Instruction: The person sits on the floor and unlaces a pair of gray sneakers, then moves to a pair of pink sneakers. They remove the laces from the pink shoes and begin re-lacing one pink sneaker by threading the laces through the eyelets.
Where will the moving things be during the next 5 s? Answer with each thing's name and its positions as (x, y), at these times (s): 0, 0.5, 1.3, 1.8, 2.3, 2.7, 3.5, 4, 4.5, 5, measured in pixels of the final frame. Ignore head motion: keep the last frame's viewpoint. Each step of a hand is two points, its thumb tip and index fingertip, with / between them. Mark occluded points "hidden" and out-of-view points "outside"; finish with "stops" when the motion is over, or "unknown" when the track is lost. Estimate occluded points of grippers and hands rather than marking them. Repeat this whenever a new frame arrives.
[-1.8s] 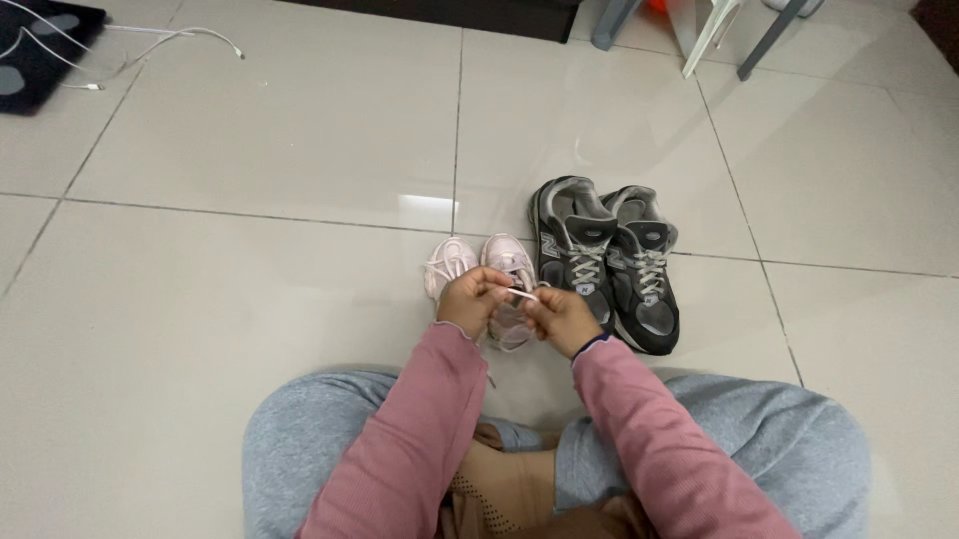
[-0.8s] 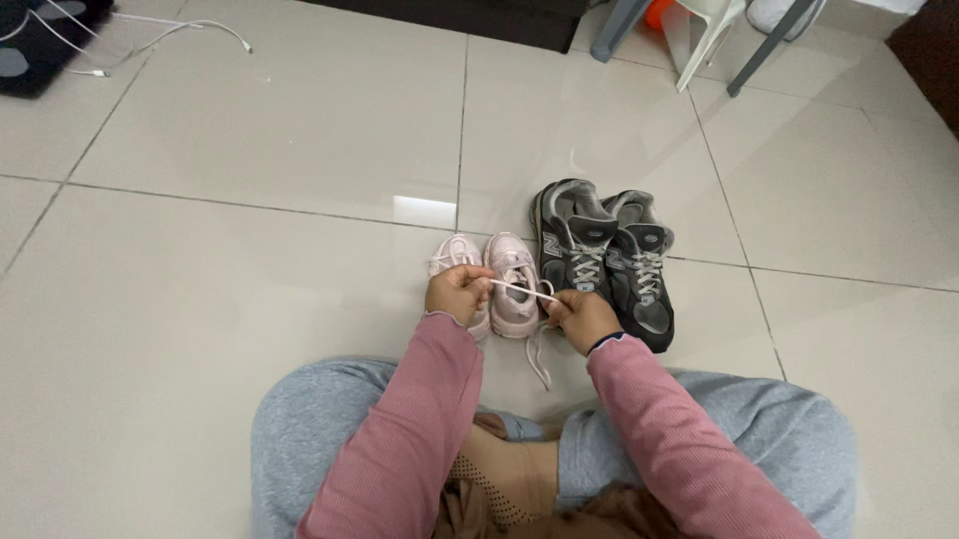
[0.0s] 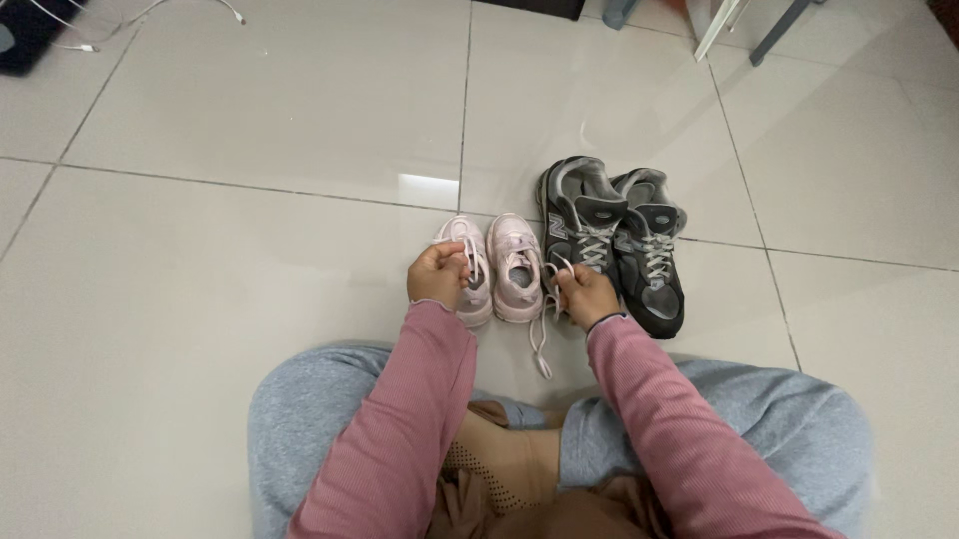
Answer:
pink sneaker: (515, 266) (521, 250) (574, 254) (568, 195) (572, 39) (608, 2) (612, 64) (593, 107) (588, 92) (578, 93)
pink shoelace: (547, 304) (541, 320) (650, 203) (644, 242) (612, 210) (606, 262) (625, 244) (612, 249) (587, 251) (586, 246)
left hand: (458, 257)/(463, 248) (447, 242)/(463, 243) (519, 268)/(560, 256) (513, 194)/(564, 184) (510, 67)/(574, 50) (532, 32)/(600, 27) (585, 97)/(568, 70) (589, 157)/(520, 96) (583, 144)/(538, 107) (569, 131)/(532, 117)
right hand: (559, 274)/(555, 285) (561, 263)/(557, 250) (620, 206)/(636, 161) (667, 201)/(658, 206) (638, 140)/(620, 141) (616, 154)/(614, 152) (659, 100)/(640, 98) (645, 127)/(641, 115) (632, 135)/(634, 124) (626, 130)/(626, 121)

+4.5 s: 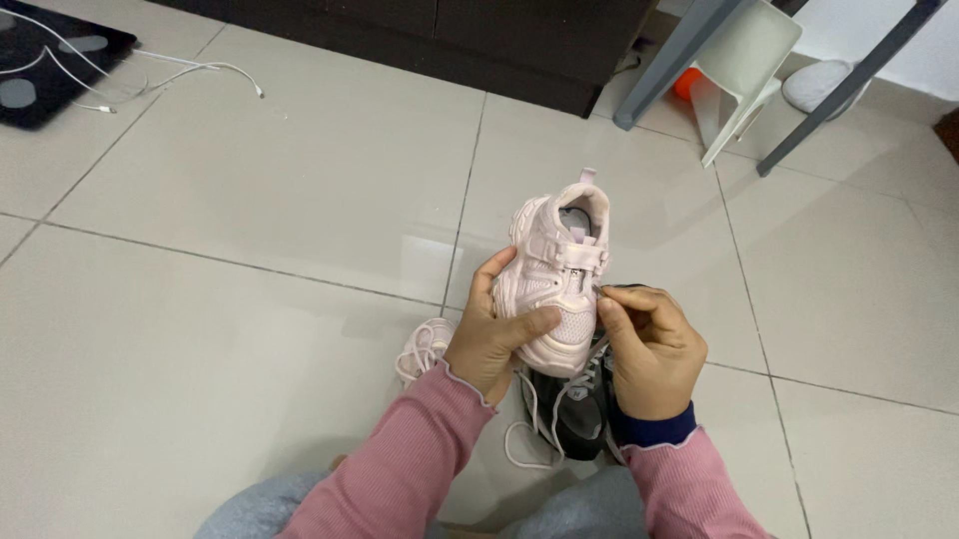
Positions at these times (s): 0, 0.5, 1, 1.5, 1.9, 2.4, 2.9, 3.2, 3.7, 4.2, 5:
pink sneaker: (557, 279) (550, 274) (542, 268) (535, 258) (523, 252) (522, 251) (517, 251) (517, 255) (517, 248) (516, 244) (517, 253)
pink shoelace: (551, 419) (550, 416) (541, 426) (532, 404) (531, 432) (529, 429) (540, 416) (539, 417) (526, 415) (529, 413) (528, 428)
left hand: (553, 313)/(516, 252) (541, 296)/(510, 260) (539, 297)/(502, 250) (538, 301)/(495, 246) (534, 296)/(488, 242) (535, 299)/(484, 246) (529, 301)/(484, 248) (530, 300)/(485, 249) (532, 301)/(480, 251) (532, 298)/(477, 250) (515, 294)/(473, 236)
right hand: (604, 303)/(607, 293) (599, 299)/(599, 292) (588, 287)/(594, 280) (577, 274)/(579, 268) (570, 290)/(584, 271) (544, 286)/(554, 262) (539, 287)/(544, 277) (542, 288)/(547, 282) (548, 278)/(559, 265) (548, 270)/(553, 258) (560, 273)/(541, 248)

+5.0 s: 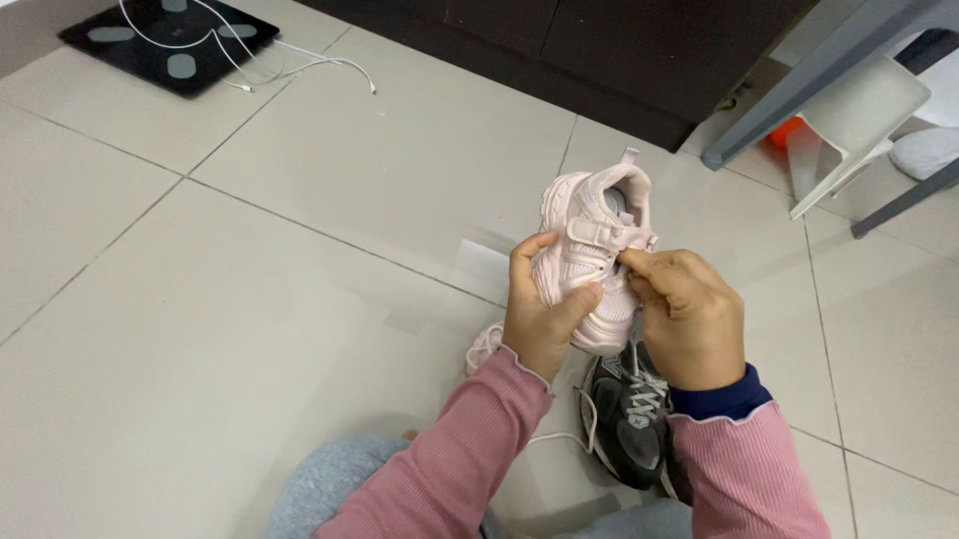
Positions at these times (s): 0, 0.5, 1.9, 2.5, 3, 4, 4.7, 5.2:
pink sneaker: (599, 255) (596, 255) (589, 253) (604, 289) (617, 280) (583, 324) (614, 265) (607, 261)
pink shoelace: (592, 416) (593, 419) (604, 420) (600, 414) (597, 417) (587, 297) (616, 411) (638, 291)
left hand: (594, 291)/(558, 236) (601, 302)/(563, 242) (580, 282)/(552, 235) (594, 299)/(583, 258) (586, 295)/(586, 265) (528, 250)/(533, 254) (571, 272)/(539, 229) (605, 289)/(574, 228)
right hand: (640, 278)/(627, 251) (652, 285)/(637, 263) (629, 284)/(627, 264) (645, 307)/(648, 290) (651, 296)/(648, 294) (624, 324)/(625, 320) (634, 294)/(612, 282) (666, 273)/(686, 259)

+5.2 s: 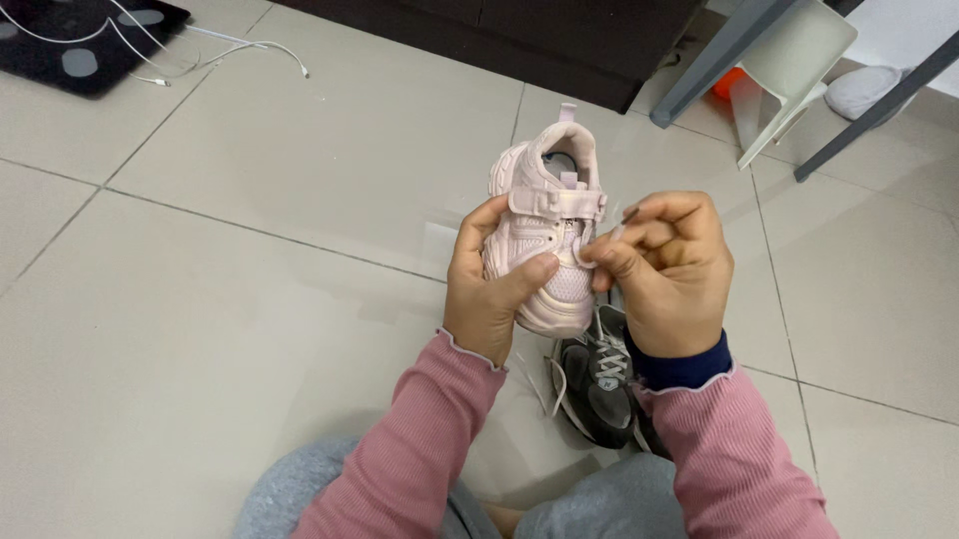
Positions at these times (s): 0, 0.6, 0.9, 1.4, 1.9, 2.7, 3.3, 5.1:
pink sneaker: (550, 229) (536, 212) (534, 214) (542, 225) (538, 228) (536, 233) (530, 235) (543, 274)
pink shoelace: (581, 258) (558, 381) (558, 383) (556, 380) (558, 378) (556, 380) (559, 380) (670, 223)
left hand: (549, 258)/(515, 197) (548, 256)/(529, 227) (551, 262)/(529, 231) (545, 259)/(535, 232) (540, 260)/(535, 238) (522, 264)/(527, 249) (525, 263)/(519, 248) (527, 282)/(526, 261)
right hand: (608, 236)/(626, 219) (586, 229)/(591, 221) (583, 235)/(587, 231) (576, 247)/(575, 242) (563, 251)/(563, 247) (551, 251)/(549, 247) (543, 251)/(541, 249) (938, 140)/(954, 104)

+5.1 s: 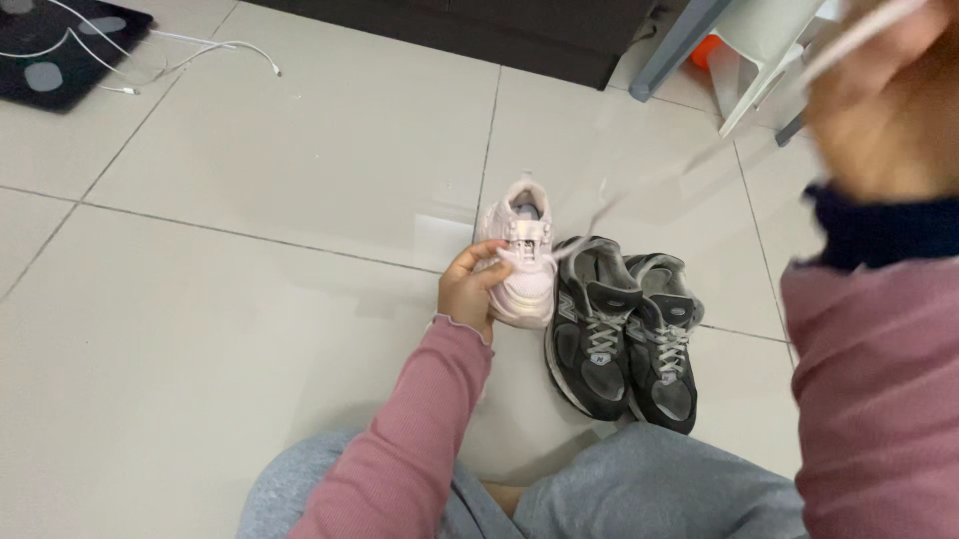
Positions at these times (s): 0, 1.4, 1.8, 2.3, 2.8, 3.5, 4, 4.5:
pink sneaker: (521, 256) (521, 307) (522, 349) (522, 349) (522, 349) (522, 349) (509, 334) (509, 331)
pink shoelace: (629, 195) (602, 282) (591, 298) (609, 297) (591, 294) (598, 283) (586, 305) (596, 303)
left hand: (507, 265)/(505, 244) (514, 314)/(513, 299) (556, 305)/(558, 286) (613, 322)/(614, 323) (574, 266)/(591, 295) (584, 276)/(587, 306) (574, 432)/(566, 387) (551, 425)/(541, 381)
right hand: (874, 91)/(885, 54) (646, 252)/(632, 248) (634, 258)/(620, 254) (648, 258)/(633, 257) (628, 272)/(617, 262) (615, 271)/(606, 263) (629, 240)/(622, 242) (646, 229)/(634, 234)

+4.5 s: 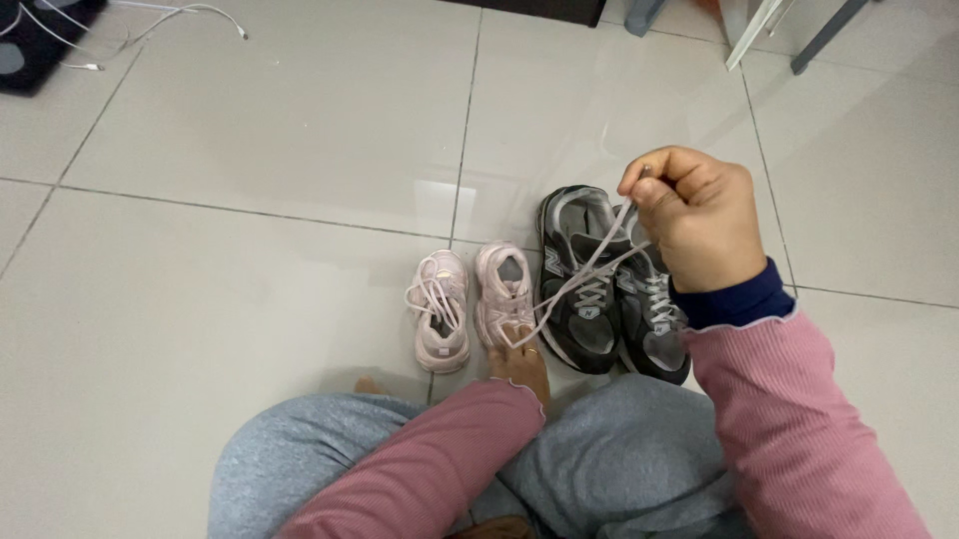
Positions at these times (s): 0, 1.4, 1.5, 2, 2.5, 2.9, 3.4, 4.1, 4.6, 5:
pink sneaker: (505, 296) (519, 283) (512, 284) (517, 299) (515, 301) (514, 302) (516, 303) (511, 303) (513, 300) (521, 300)
pink shoelace: (581, 273) (575, 283) (599, 268) (605, 278) (599, 267) (594, 258) (608, 258) (630, 276) (604, 272) (607, 272)
left hand: (549, 391)/(538, 347) (527, 314)/(538, 264) (552, 334)/(560, 276) (536, 346)/(501, 276) (531, 345)/(507, 280) (529, 345)/(500, 275) (524, 341)/(516, 280) (520, 334)/(509, 265) (513, 303)/(511, 302) (513, 297)/(508, 298)
right hand: (638, 186)/(623, 193) (649, 244)/(634, 248) (665, 207)/(652, 214) (681, 216)/(668, 220) (495, 306)/(468, 298) (656, 170)/(638, 176) (700, 159)/(697, 162) (775, 196)/(767, 197) (685, 192)/(676, 191) (677, 203)/(664, 206)

